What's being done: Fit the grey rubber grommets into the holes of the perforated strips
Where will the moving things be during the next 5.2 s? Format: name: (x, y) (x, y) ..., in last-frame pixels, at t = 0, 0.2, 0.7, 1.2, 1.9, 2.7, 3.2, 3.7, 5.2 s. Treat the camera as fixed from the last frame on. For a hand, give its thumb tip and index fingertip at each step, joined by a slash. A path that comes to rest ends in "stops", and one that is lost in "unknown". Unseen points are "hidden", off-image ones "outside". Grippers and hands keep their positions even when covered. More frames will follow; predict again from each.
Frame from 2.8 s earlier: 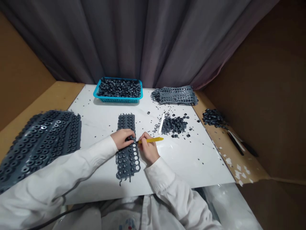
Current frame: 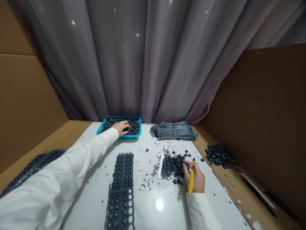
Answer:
yellow craft knife: (192, 177) (192, 177) (182, 174) (148, 152) (143, 152) (145, 152) (145, 153) (145, 153) (143, 153)
grey perforated rubber strip: (122, 192) (122, 192) (122, 192) (122, 199) (123, 198) (123, 195) stops
second handful of grey rubber grommets: hidden hidden hidden hidden hidden (122, 145) (130, 152) hidden hidden
left hand: (128, 131)/(130, 129) (126, 130)/(128, 127) (125, 141)/(125, 139) (126, 156)/(127, 155) (128, 155)/(133, 153) (127, 145)/(128, 144) (131, 156)/(134, 155) (132, 158)/(135, 157) (133, 161)/(134, 162)
right hand: (183, 164)/(190, 169) (185, 164)/(191, 169) (171, 159)/(169, 155) (142, 151)/(140, 152) (139, 150)/(136, 155) (140, 150)/(137, 154) (140, 152)/(137, 157) (141, 152)/(138, 159) (138, 155)/(136, 158)

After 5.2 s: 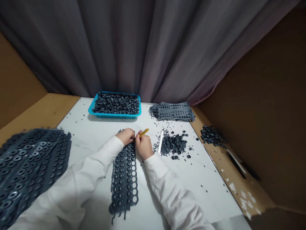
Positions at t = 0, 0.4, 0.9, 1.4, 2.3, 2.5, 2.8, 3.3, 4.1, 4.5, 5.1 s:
yellow craft knife: (143, 133) (146, 132) (144, 133) (148, 134) (145, 135) (145, 135) (146, 134) (154, 131) (158, 129) (164, 128) (148, 137)
second handful of grey rubber grommets: hidden (126, 130) (132, 138) (131, 137) (129, 134) (129, 133) (129, 126) (132, 127) (134, 128) (135, 128) (129, 132)
left hand: (132, 140)/(133, 141) (131, 132)/(132, 131) (132, 142)/(135, 140) (133, 140)/(136, 139) (133, 143)/(136, 143) (133, 137)/(133, 138) (132, 124)/(131, 125) (132, 122)/(134, 124) (133, 124)/(137, 125) (134, 123)/(139, 122) (133, 124)/(135, 128)
right hand: (138, 135)/(136, 138) (140, 133)/(137, 137) (139, 135)/(137, 140) (143, 136)/(142, 137) (141, 138)/(139, 139) (141, 138)/(139, 139) (141, 136)/(139, 138) (147, 130)/(147, 132) (149, 129)/(150, 131) (156, 123)/(154, 123) (142, 140)/(141, 143)

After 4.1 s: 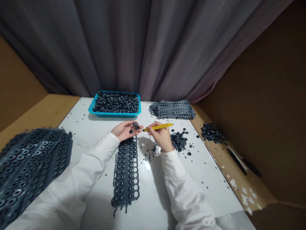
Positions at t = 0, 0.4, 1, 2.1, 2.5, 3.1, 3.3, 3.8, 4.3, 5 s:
yellow craft knife: (158, 127) (164, 126) (149, 135) (145, 135) (147, 135) (152, 146) (151, 146) (147, 147) (157, 151) (155, 164)
second handful of grey rubber grommets: (134, 127) (135, 126) (129, 131) (124, 129) (122, 128) (130, 141) (132, 142) (132, 144) (131, 147) (135, 153)
left hand: (133, 123)/(137, 124) (134, 122)/(139, 121) (133, 123)/(135, 126) (134, 144)/(135, 145) (132, 133)/(130, 132) (134, 146)/(135, 145) (135, 147)/(136, 145) (137, 144)/(136, 145) (134, 146)/(134, 147) (140, 150)/(138, 152)
right hand: (149, 127)/(150, 129) (156, 121)/(154, 121) (142, 138)/(141, 141) (141, 140)/(139, 143) (141, 138)/(140, 141) (144, 145)/(143, 147) (144, 145)/(143, 148) (143, 146)/(141, 149) (148, 147)/(147, 149) (140, 158)/(149, 155)

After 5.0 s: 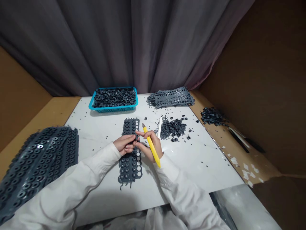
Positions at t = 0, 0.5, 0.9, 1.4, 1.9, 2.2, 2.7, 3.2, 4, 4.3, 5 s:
yellow craft knife: (152, 146) (156, 147) (179, 136) (185, 136) (169, 133) (154, 137) (151, 138) (153, 139) (153, 140) (151, 141) (154, 144)
second handful of grey rubber grommets: (134, 140) (129, 135) (104, 93) hidden hidden hidden hidden hidden hidden hidden hidden
third handful of grey rubber grommets: hidden hidden hidden hidden hidden hidden hidden (125, 123) hidden hidden (128, 169)
left hand: (137, 136)/(137, 139) (132, 128)/(135, 132) (105, 91)/(108, 91) (107, 92)/(109, 89) (124, 113)/(125, 110) (136, 139)/(139, 138) (137, 141)/(139, 140) (132, 126)/(132, 126) (139, 144)/(141, 141) (140, 138)/(139, 141) (136, 170)/(133, 167)
right hand: (137, 143)/(146, 139) (141, 139)/(151, 139) (170, 128)/(175, 130) (178, 127)/(184, 129) (161, 125)/(154, 122) (146, 133)/(144, 139) (144, 134)/(144, 141) (145, 134)/(144, 140) (146, 137)/(145, 143) (145, 138)/(145, 143) (145, 139)/(144, 147)

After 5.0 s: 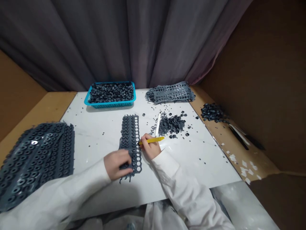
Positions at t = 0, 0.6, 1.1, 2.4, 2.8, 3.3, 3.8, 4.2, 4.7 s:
yellow craft knife: (152, 141) (157, 173) (154, 176) (157, 179) (152, 182) (155, 173) (159, 169) (158, 169) (154, 171)
third handful of grey rubber grommets: (124, 165) (125, 177) hidden hidden hidden (115, 155) (126, 170) (126, 170) (123, 163)
left hand: (133, 166)/(129, 163) (130, 174)/(133, 174) (137, 172)/(135, 174) (134, 173)/(137, 171) (136, 173)/(135, 174) (126, 157)/(125, 157) (130, 165)/(135, 162) (131, 163)/(131, 165) (131, 155)/(130, 161)
right hand: (142, 136)/(141, 143) (145, 165)/(144, 174) (144, 166)/(146, 177) (145, 168)/(144, 178) (142, 169)/(142, 178) (143, 166)/(142, 175) (146, 161)/(144, 169) (146, 161)/(144, 169) (143, 162)/(142, 171)

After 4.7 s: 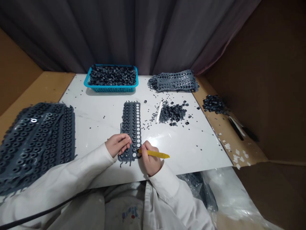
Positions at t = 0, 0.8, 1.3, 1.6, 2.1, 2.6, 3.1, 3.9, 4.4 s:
yellow craft knife: (153, 153) (155, 148) (151, 148) (149, 146) (152, 145) (154, 141) (147, 141) (156, 136) (150, 136)
third handful of grey rubber grommets: (123, 145) (119, 136) (120, 139) (121, 140) (123, 143) (123, 134) stops
left hand: (132, 137)/(130, 143) (128, 136)/(127, 138) (135, 146)/(138, 145) (136, 144)/(136, 147) (131, 143)/(133, 142) (131, 127)/(127, 132) (137, 140)/(138, 141) (129, 129)/(128, 130) (138, 138)/(139, 139)
right hand: (143, 145)/(142, 153) (143, 141)/(142, 150) (142, 141)/(141, 148) (141, 141)/(140, 146) (142, 140)/(142, 148) (144, 136)/(142, 143) (140, 137)/(140, 141) (146, 131)/(145, 138) (142, 132)/(142, 138)

